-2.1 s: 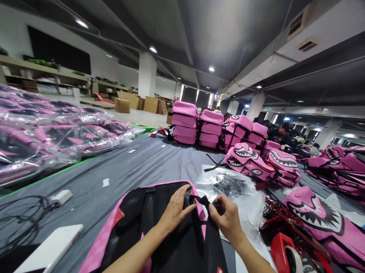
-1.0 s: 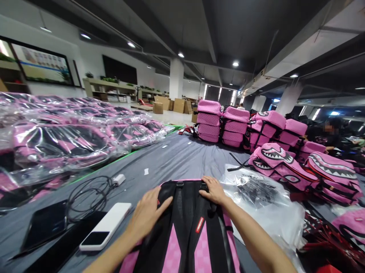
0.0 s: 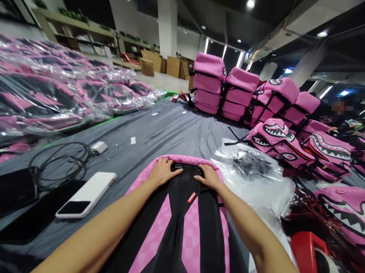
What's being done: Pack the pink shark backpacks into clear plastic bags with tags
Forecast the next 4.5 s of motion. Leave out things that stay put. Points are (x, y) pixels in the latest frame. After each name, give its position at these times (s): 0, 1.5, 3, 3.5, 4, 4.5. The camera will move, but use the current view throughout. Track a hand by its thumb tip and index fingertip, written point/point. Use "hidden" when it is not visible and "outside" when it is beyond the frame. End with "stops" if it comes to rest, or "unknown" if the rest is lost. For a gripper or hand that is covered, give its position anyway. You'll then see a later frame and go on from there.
pink and black backpack: (178, 224) (170, 216) (175, 218) (174, 210) (176, 202) (178, 194)
left hand: (182, 168)/(174, 165) (184, 166)/(191, 162) (174, 227)/(177, 205) (189, 193)/(190, 178) unknown
right hand: (195, 177)/(198, 167) (164, 218)/(163, 202) (169, 252)/(167, 245) (189, 195)/(190, 181) (222, 170)/(223, 171) (254, 148)/(253, 152)

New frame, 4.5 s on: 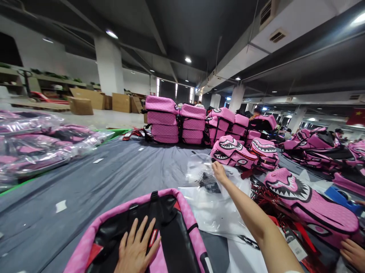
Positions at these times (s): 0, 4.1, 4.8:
pink and black backpack: (143, 246) hidden (142, 256)
clear plastic bag: (214, 193) hidden outside

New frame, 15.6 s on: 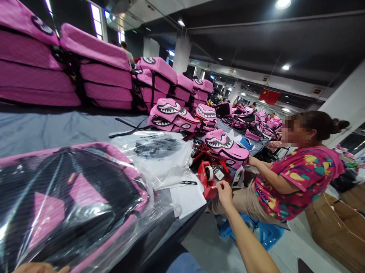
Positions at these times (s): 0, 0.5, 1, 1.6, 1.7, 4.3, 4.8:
pink and black backpack: hidden (53, 217) (54, 210) (54, 210) (50, 212) hidden hidden
clear plastic bag: hidden (45, 232) (41, 236) (40, 236) (38, 236) hidden hidden
piece of clear tape: (215, 187) (176, 208) (96, 232) (91, 243) (89, 242) hidden hidden
right hand: (217, 184)/(218, 188) (178, 202)/(179, 210) (113, 235)/(120, 224) (113, 250)/(120, 228) (112, 255)/(119, 229) (220, 191)/(223, 199) (219, 194)/(223, 202)

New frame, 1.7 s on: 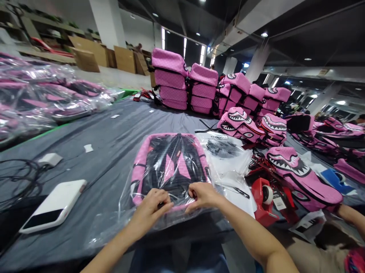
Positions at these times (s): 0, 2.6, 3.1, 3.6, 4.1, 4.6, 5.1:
piece of clear tape: hidden (278, 226) (275, 233) (217, 216) (152, 196) (153, 197) (163, 184)
right hand: (187, 214)/(194, 199) (281, 226)/(283, 238) (279, 227)/(280, 240) outside (155, 205)/(162, 199) (155, 205)/(162, 199) (171, 176)/(172, 175)

